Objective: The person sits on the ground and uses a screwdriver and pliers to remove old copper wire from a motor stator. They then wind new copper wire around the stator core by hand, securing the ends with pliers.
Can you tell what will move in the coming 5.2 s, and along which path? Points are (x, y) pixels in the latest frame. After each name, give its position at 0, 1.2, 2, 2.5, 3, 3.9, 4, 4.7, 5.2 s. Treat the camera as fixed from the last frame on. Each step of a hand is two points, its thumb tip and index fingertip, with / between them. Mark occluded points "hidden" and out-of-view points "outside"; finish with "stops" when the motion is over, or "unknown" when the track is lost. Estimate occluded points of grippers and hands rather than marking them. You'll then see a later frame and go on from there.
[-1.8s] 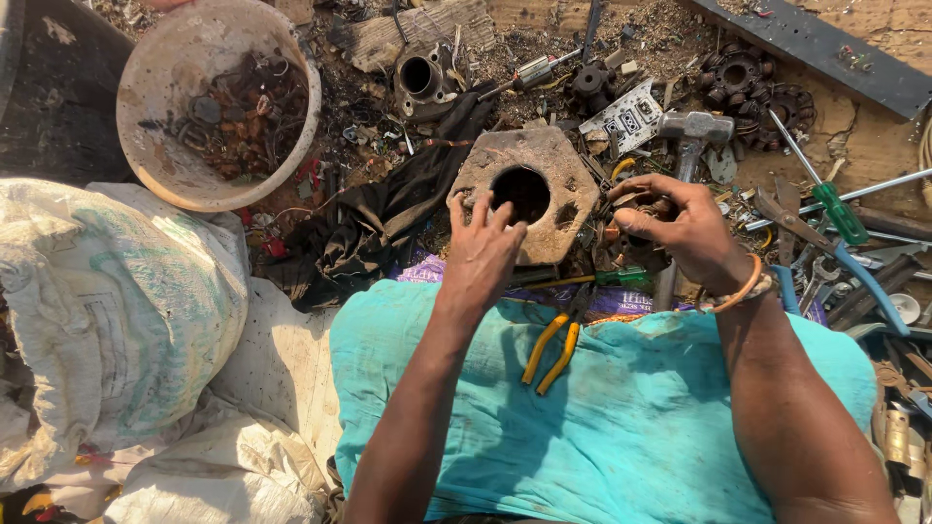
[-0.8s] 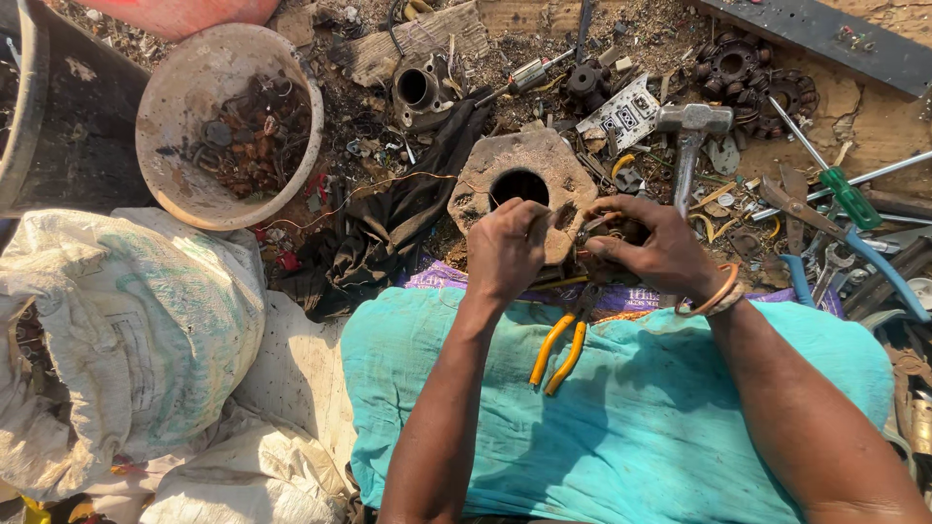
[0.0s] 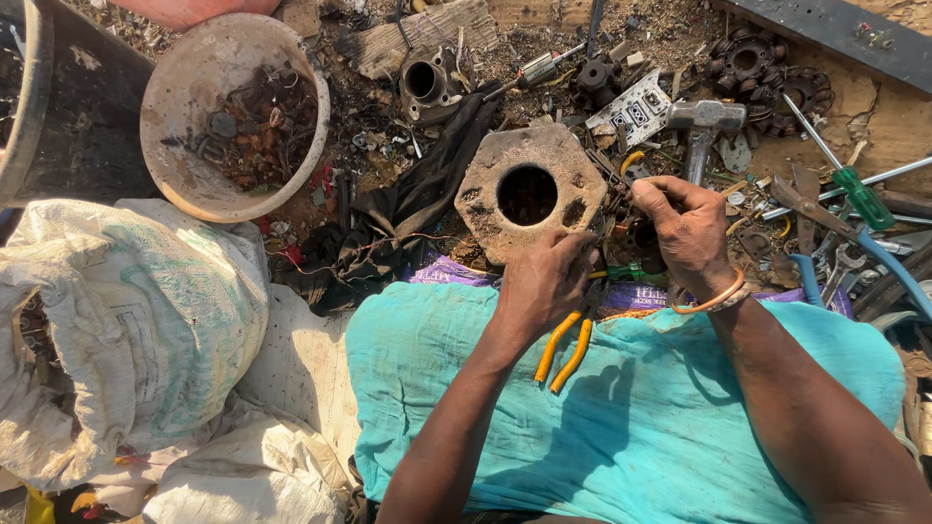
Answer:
motor stator with copper coils: (652, 227) (699, 195) (656, 213) (673, 208) (666, 214) (718, 177) (697, 181) (669, 206) (674, 205)
thin copper wire strand: (437, 239) (452, 208) (460, 204) (517, 202) (523, 214) (481, 169) (434, 141) (438, 216) (430, 228)
left hand: (588, 256)/(592, 240) (566, 234)/(567, 231) (609, 215)/(603, 209) (615, 230)/(612, 233) (621, 229)/(619, 230) (473, 177)/(489, 156) (477, 180)/(495, 162) (636, 201)/(635, 189) (629, 209)/(642, 184)
right hand: (636, 191)/(631, 189) (681, 156)/(685, 154) (627, 201)/(636, 189) (682, 158)/(668, 169) (697, 152)/(656, 174) (752, 119)/(720, 138) (731, 130)/(701, 150) (680, 148)/(657, 165) (688, 150)/(670, 168)

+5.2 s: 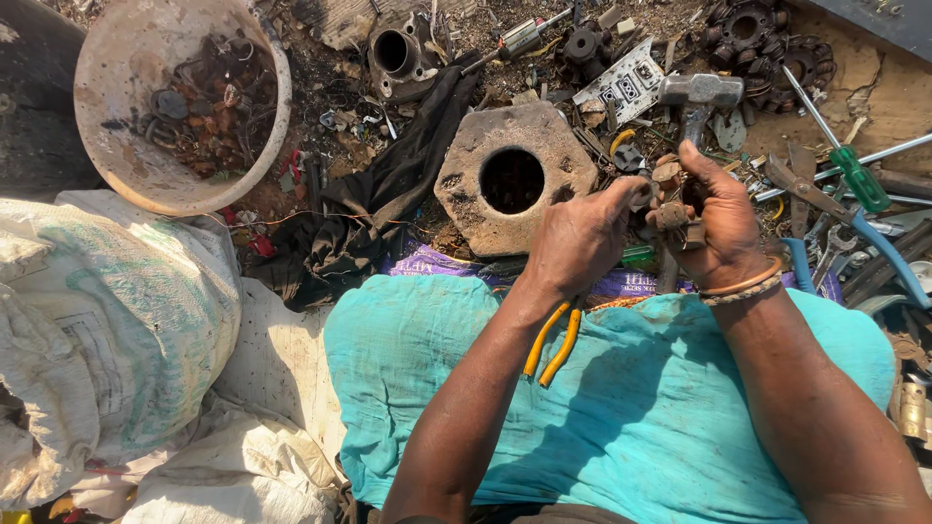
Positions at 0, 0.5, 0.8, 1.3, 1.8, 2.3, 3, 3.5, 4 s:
motor stator with copper coils: (676, 201) (673, 192) (668, 182) (656, 208) (670, 200) (668, 203) (646, 189) (675, 182) (647, 182)
thin copper wire strand: (408, 233) (403, 228) (426, 253) (440, 261) (422, 244) (454, 262) (435, 262) (415, 168) (420, 159)
left hand: (627, 208)/(642, 181) (613, 222)/(614, 214) (605, 218)/(609, 211) (572, 202)/(566, 201) (522, 190)/(515, 181) (642, 221)/(631, 184) (597, 191)/(588, 184) (552, 188)/(547, 187) (615, 196)/(604, 173)
right hand: (692, 140)/(672, 161) (674, 146)/(674, 145) (648, 149)/(659, 145) (662, 159)/(654, 156) (663, 156)/(655, 155) (692, 147)/(665, 151) (611, 211)/(625, 157) (652, 197)/(662, 152) (632, 193)/(636, 155)

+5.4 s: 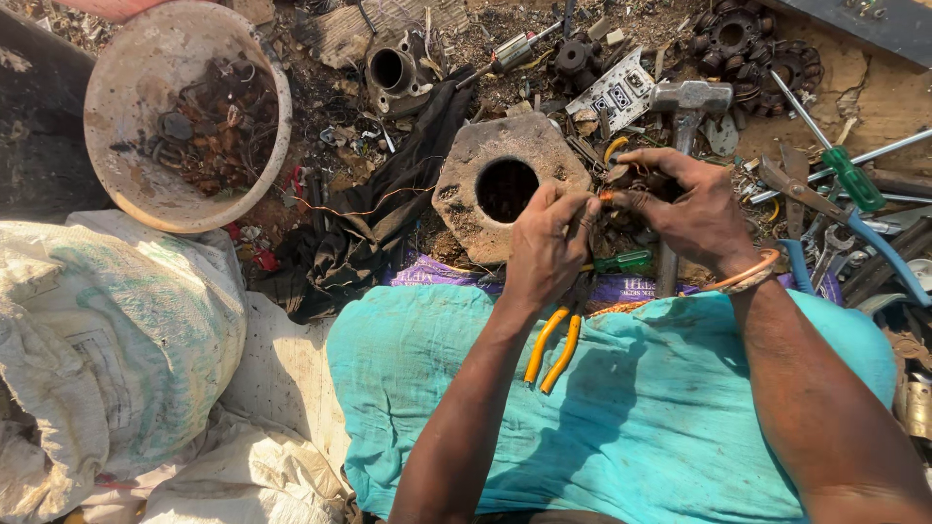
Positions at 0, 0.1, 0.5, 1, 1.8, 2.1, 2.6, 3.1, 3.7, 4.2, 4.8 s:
motor stator with copper coils: (641, 195) (640, 209) (642, 194) (635, 185) (667, 174) (642, 211) (657, 204) (685, 171) (664, 197) (662, 182) (665, 187)
thin copper wire strand: (415, 189) (412, 189) (409, 189) (410, 193) (397, 209) (388, 211) (397, 232) (392, 231) (397, 184) (409, 215) (417, 246)
left hand: (591, 207)/(585, 199) (590, 210)/(585, 206) (567, 236)/(568, 231) (611, 214)/(586, 174) (570, 248)/(569, 238) (570, 231)/(554, 171) (588, 210)/(590, 210) (551, 229)/(543, 214) (589, 185)/(586, 182) (556, 235)/(542, 206) (596, 215)/(596, 208)
right hand: (621, 206)/(627, 169) (623, 208)/(622, 168) (635, 191)/(632, 159) (627, 173)/(634, 143) (658, 171)/(655, 135) (618, 211)/(625, 169) (646, 193)/(640, 158) (670, 163)/(671, 131) (656, 176)/(659, 140) stops

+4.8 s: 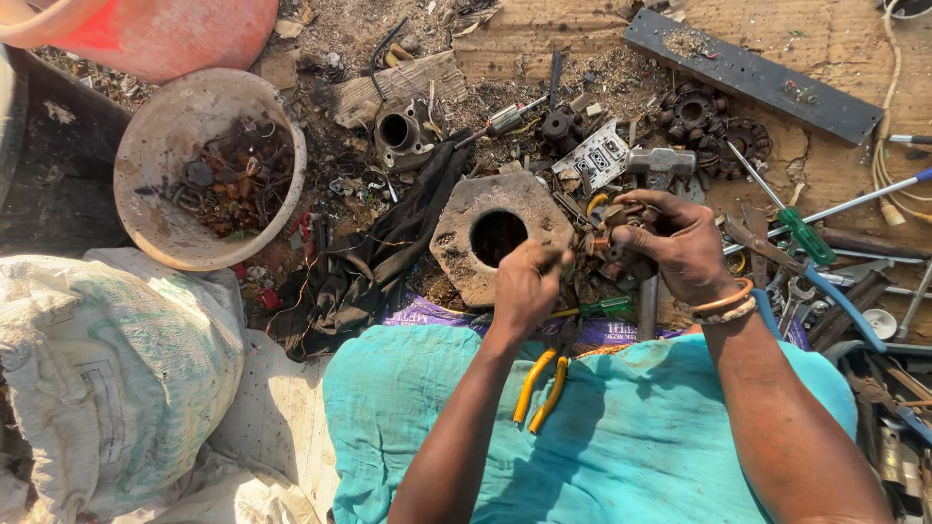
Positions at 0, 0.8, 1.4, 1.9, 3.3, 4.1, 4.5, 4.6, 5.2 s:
motor stator with copper coils: (629, 237) (641, 219) (630, 228) (620, 237) (628, 250) (625, 246) (639, 229) (627, 238) (622, 249)
thin copper wire strand: (415, 284) (439, 296) (438, 305) (443, 215) (417, 217) (443, 240) (430, 219) (424, 244) (431, 197)
left hand: (573, 260)/(572, 254) (592, 246)/(590, 238) (556, 276)/(547, 250) (568, 236)/(565, 234) (561, 255)/(562, 254) (579, 255)/(575, 251) (569, 298)/(562, 296) (571, 289)/(550, 258) (570, 248)/(566, 239)

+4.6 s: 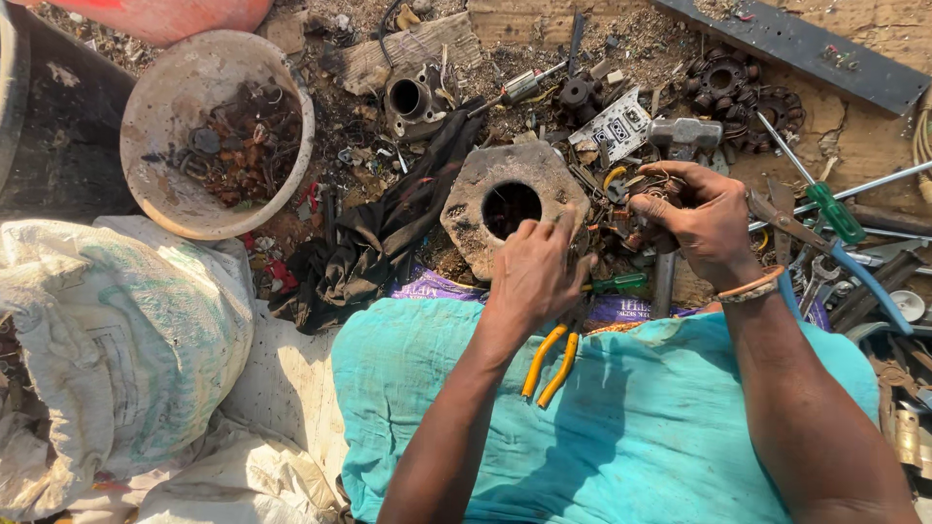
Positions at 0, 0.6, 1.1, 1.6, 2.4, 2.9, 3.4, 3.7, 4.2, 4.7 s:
thin copper wire strand: (437, 211) (444, 161) (425, 211) (432, 203) (431, 234) (446, 226) (430, 265) (444, 201) (452, 174) (446, 150)
left hand: (589, 260)/(568, 228) (590, 216)/(586, 207) (560, 257)/(566, 224) (608, 221)/(599, 217) (613, 231)/(602, 218) (600, 225)/(603, 220) (605, 235)/(588, 217) (590, 210)/(588, 204) (574, 226)/(577, 219) (599, 223)/(594, 216)
right hand: (638, 203)/(643, 172) (640, 206)/(642, 172) (633, 204)/(637, 176) (632, 204)/(640, 169) (639, 194)/(648, 166) (640, 208)/(643, 177) (631, 201)/(635, 172) (638, 200)/(643, 170) (637, 206)/(635, 179) (624, 215)/(629, 187)

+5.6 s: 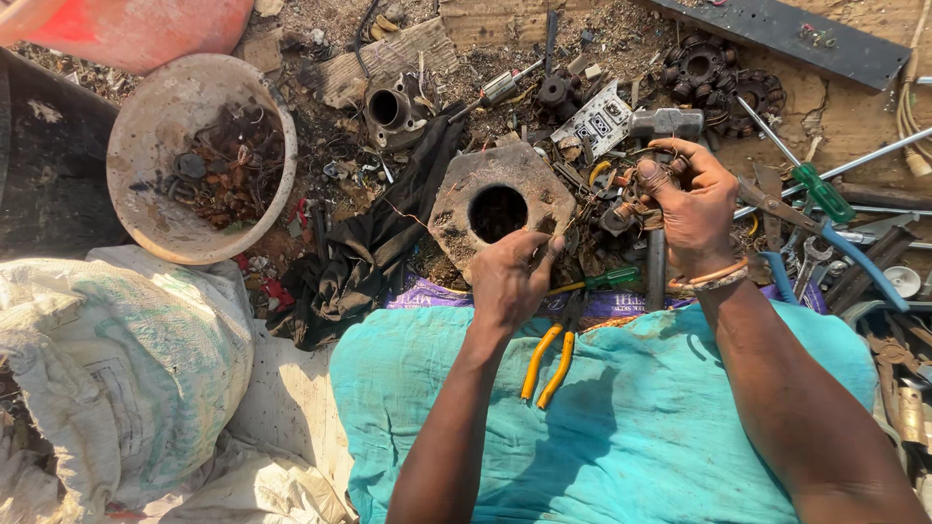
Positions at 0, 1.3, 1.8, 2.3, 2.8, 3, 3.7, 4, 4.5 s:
motor stator with copper coils: (651, 189) (640, 207) (630, 209) (699, 171) (672, 181) (664, 188) (671, 163) (677, 151) (679, 148)
thin copper wire strand: (422, 223) (443, 220) (444, 225) (439, 215) (437, 162) (438, 209) (448, 167) (458, 172) (446, 188)
left hand: (556, 245)/(545, 245) (559, 247)/(568, 235) (573, 242)/(581, 210) (560, 225)/(566, 202) (559, 233)/(539, 188) (587, 204)/(570, 167) (565, 88)/(560, 96) (566, 81)/(560, 96) (561, 88)/(558, 99)
right hand: (647, 164)/(652, 146) (614, 212)/(622, 182) (618, 195)/(619, 173) (692, 152)/(702, 133) (639, 169)/(666, 143) (633, 178)/(653, 152) (637, 156)/(660, 130) (642, 146)/(663, 122) (648, 142)/(670, 117)

